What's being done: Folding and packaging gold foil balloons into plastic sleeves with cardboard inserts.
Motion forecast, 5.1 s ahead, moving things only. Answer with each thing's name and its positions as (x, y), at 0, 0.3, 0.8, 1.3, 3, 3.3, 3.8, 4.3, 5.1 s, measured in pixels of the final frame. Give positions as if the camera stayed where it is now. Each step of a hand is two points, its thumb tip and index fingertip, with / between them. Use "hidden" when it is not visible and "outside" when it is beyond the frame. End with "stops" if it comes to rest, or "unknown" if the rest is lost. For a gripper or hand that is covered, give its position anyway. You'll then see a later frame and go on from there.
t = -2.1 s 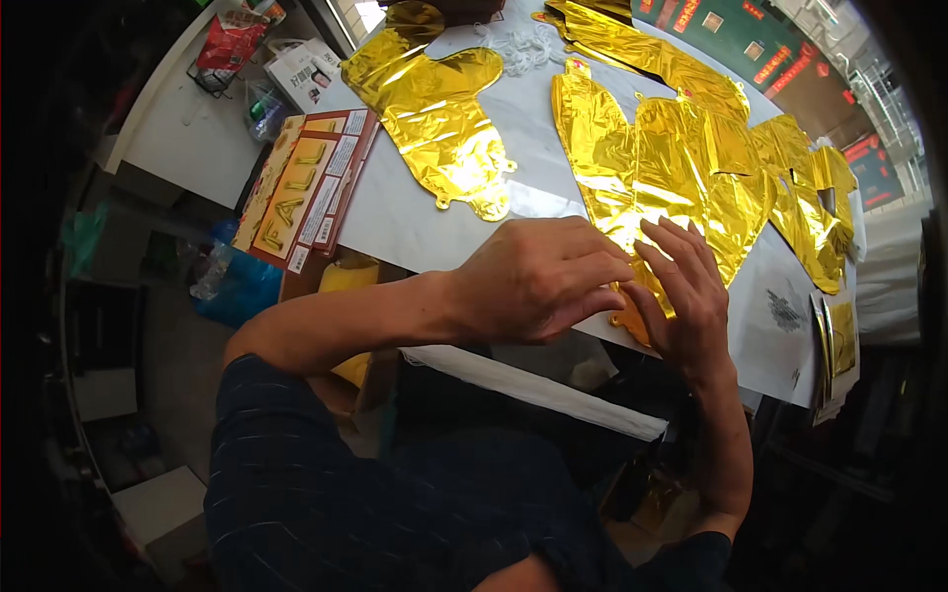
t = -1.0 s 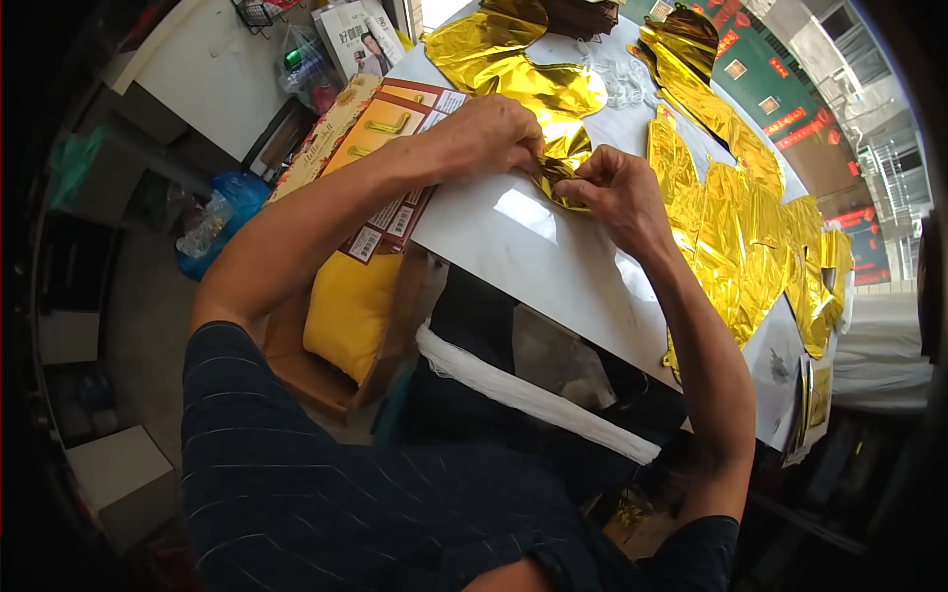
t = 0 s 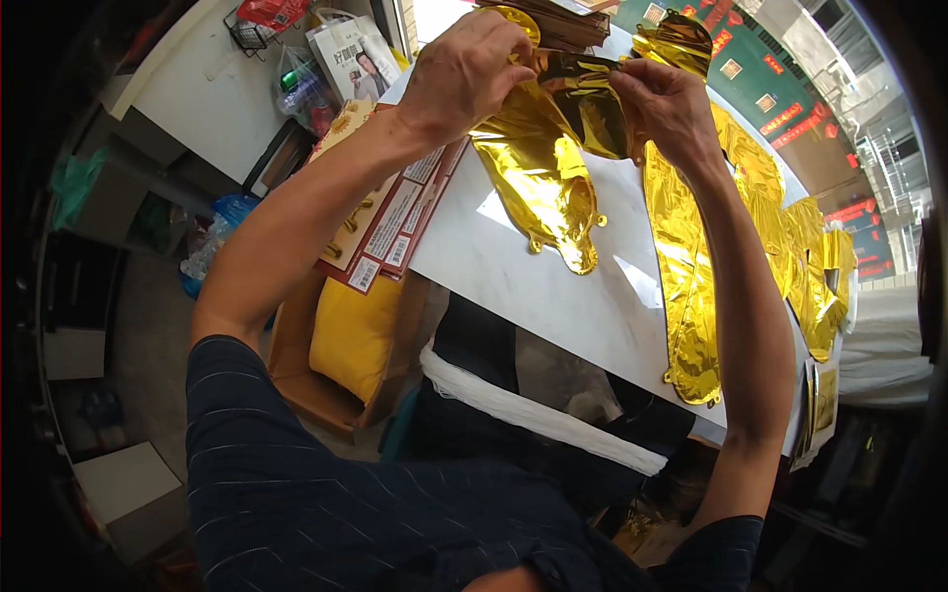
gold foil letter F balloon: (570, 92) (561, 27) (783, 104) (854, 216) (782, 265) (740, 281) (737, 289) (741, 282) (745, 296)
left hand: (526, 74)/(521, 58) (509, 111)/(502, 93) (725, 17)/outside (824, 180)/(852, 153) (774, 153)/(767, 160) (727, 170)/(733, 141) (722, 168)/(724, 144) (718, 164)/(716, 145) (718, 178)/(724, 162)
right hand: (611, 72)/(608, 75) outside unknown

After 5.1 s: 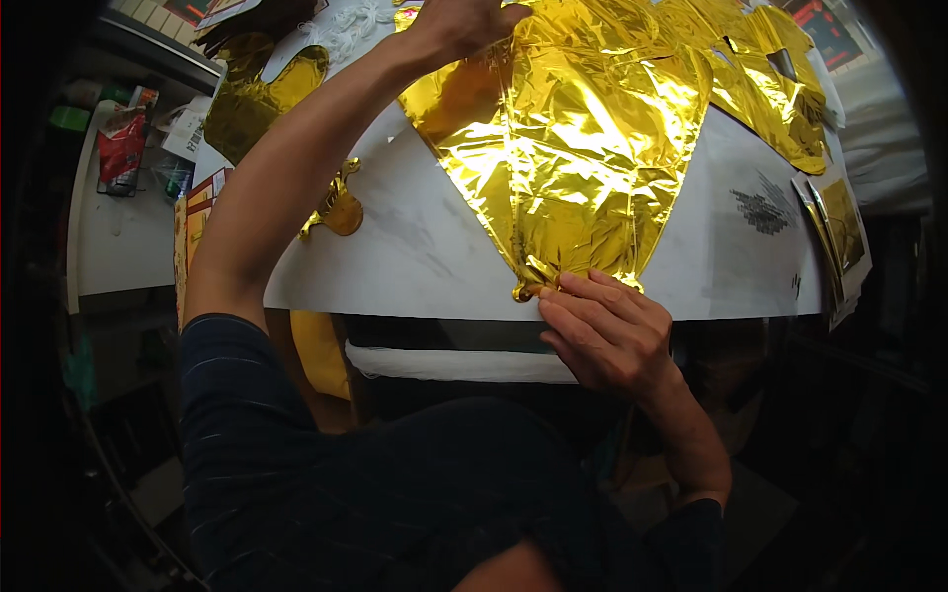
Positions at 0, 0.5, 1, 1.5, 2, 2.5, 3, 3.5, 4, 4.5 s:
gold foil letter F balloon: (592, 133) (591, 147) (585, 151) (582, 132) (571, 123) (592, 150) (575, 155) (572, 167) (572, 178) (577, 155)
gold foil V-shaped letter balloon: (474, 155) (474, 155) (474, 155) (474, 155) (483, 124) (555, 119) (554, 91) (550, 98) (553, 107) (544, 107)
left hand: (520, 15)/outside (538, 139)/(549, 71) (536, 140)/(549, 75) (404, 56)/(368, 43) (430, 61)/(423, 69) (520, 38)/(521, 40) (497, 140)/(502, 75) (512, 150)/(510, 76) (520, 159)/(524, 78) (521, 163)/(529, 85)
right hand: (550, 330)/(551, 305) (578, 306)/(587, 270) (561, 155)/(569, 121) (557, 157)/(567, 118) (551, 156)/(566, 120) (553, 156)/(565, 116) (553, 157)/(569, 127) (559, 158)/(570, 130) (562, 156)/(573, 128) (600, 89)/(596, 62)

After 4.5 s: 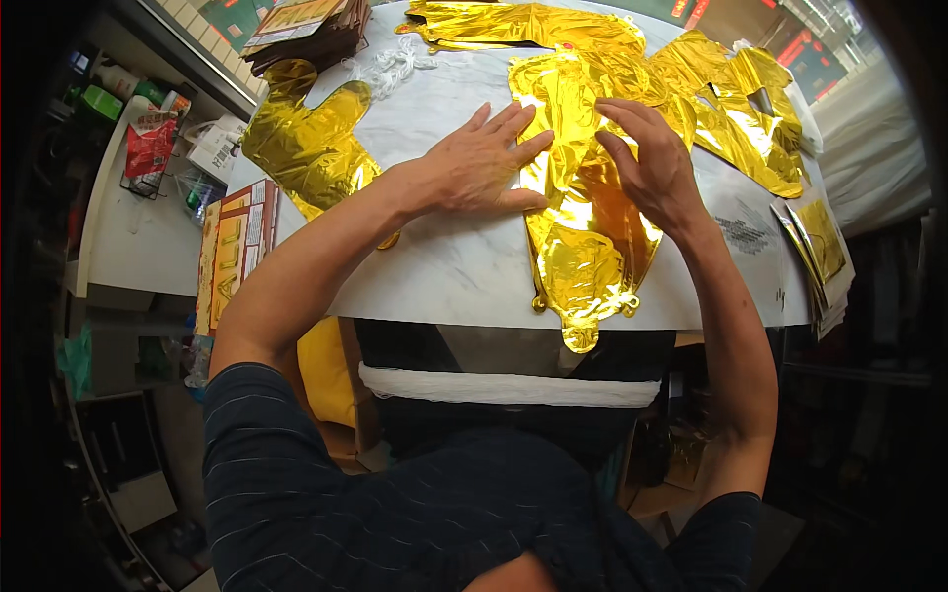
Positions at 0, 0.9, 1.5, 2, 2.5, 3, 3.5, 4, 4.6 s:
gold foil letter F balloon: (585, 192) (588, 214) (591, 221) (584, 212) (599, 185) (601, 184) (596, 182) (586, 192) (577, 197)
gold foil V-shaped letter balloon: (563, 148) (567, 179) (579, 190) (569, 174) (588, 147) (599, 145) (592, 141) (585, 150) (572, 136)
left hand: (537, 200)/(545, 132) (515, 282)/(546, 197) (532, 286)/(553, 189) (555, 205)/(543, 126) (560, 207)/(561, 141) unknown
right hand: (605, 136)/(602, 113) (548, 123)/(544, 109) (548, 122)/(546, 111) (549, 123)/(545, 112) (693, 97)/(698, 117) (657, 91)/(681, 113) (626, 69)/(641, 76) (534, 70)/(560, 82) (631, 168)/(614, 136)

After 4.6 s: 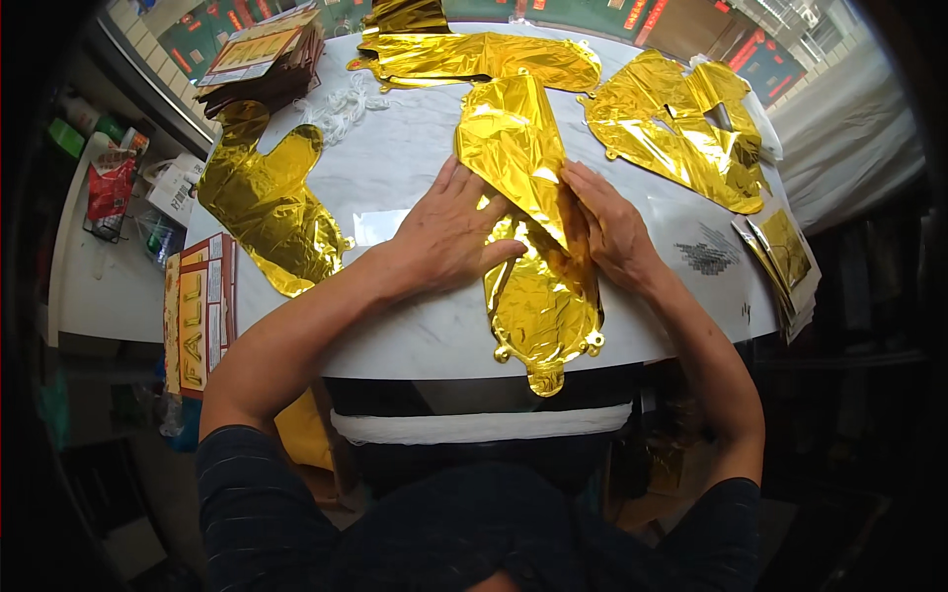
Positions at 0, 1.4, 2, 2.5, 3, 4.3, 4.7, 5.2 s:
gold foil V-shaped letter balloon: (526, 178) (519, 186) (525, 194) (524, 196) (530, 216) (525, 187) stops
left hand: (515, 249)/(510, 190) (516, 249)/(504, 188) (513, 241)/(525, 170) (516, 246)/(526, 185) (518, 245)/(529, 181) (552, 240)/(574, 177) (552, 236)/(574, 175) (555, 241)/(584, 177)
right hand: (586, 202)/(569, 171) (535, 250)/(530, 207) (531, 252)/(528, 206) (556, 209)/(549, 163) (577, 283)/(565, 222) (569, 355)/(562, 269) (583, 326)/(569, 253) (574, 169)/(562, 133)

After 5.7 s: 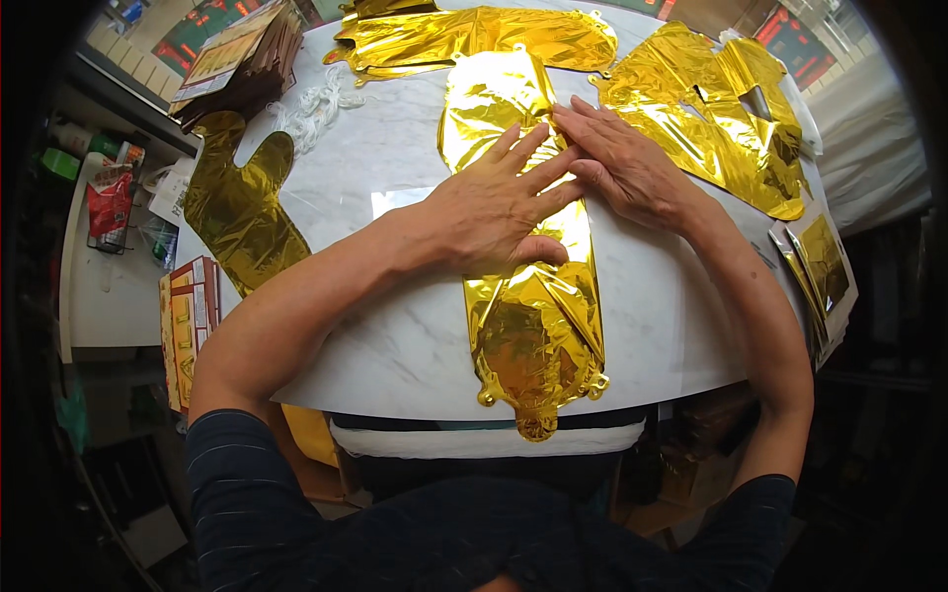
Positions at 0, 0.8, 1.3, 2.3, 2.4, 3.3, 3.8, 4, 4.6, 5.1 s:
gold foil letter F balloon: (527, 252) (527, 254) (530, 243) (532, 271) (534, 268) (531, 271) (525, 256) (522, 246) (516, 234) (511, 241)
gold foil V-shaped letter balloon: (518, 181) (512, 186) (518, 183) (522, 210) (523, 202) (518, 209) (514, 199) (517, 202) (514, 178) (509, 182)
left hand: (557, 253)/(584, 180) (567, 263)/(583, 180) (562, 258)/(585, 181) (557, 231)/(576, 157) (558, 234)/(577, 159) (562, 243)/(577, 165) (562, 234)/(578, 150) (545, 153)/(538, 85) (457, 129)/(433, 136) (460, 100)/(457, 104)
right hand: (575, 159)/(559, 113) (541, 125)/(523, 80) (548, 71)/(539, 55) (635, 394)/(601, 356) (637, 401)/(603, 365) (641, 379)/(607, 346) (579, 272)/(568, 243) (577, 273)/(566, 245) (572, 270)/(565, 243) (564, 267)/(559, 244)

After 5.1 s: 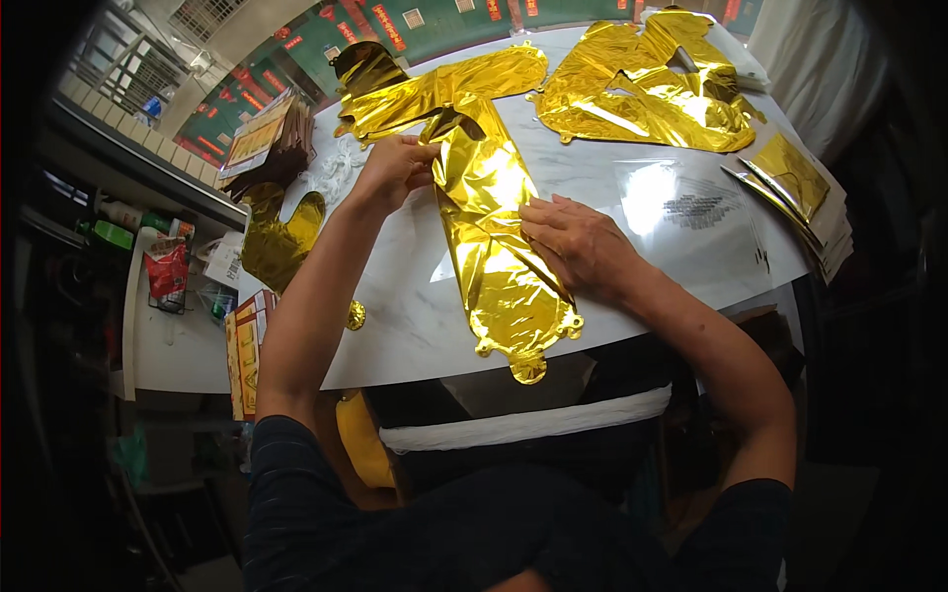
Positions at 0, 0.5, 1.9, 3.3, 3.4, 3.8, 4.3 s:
left hand: (438, 142)/(438, 146) (440, 107)/(443, 117) (459, 162)/(448, 131) (477, 268)/(481, 215) (476, 268)/(484, 219) (476, 269)/(489, 230) (477, 272)/(488, 230)
right hand: (537, 245)/(530, 227) (536, 246)/(528, 227) (536, 245)/(528, 227) (637, 213)/(604, 215) (637, 243)/(602, 251) (605, 264)/(582, 258) (590, 263)/(578, 253)

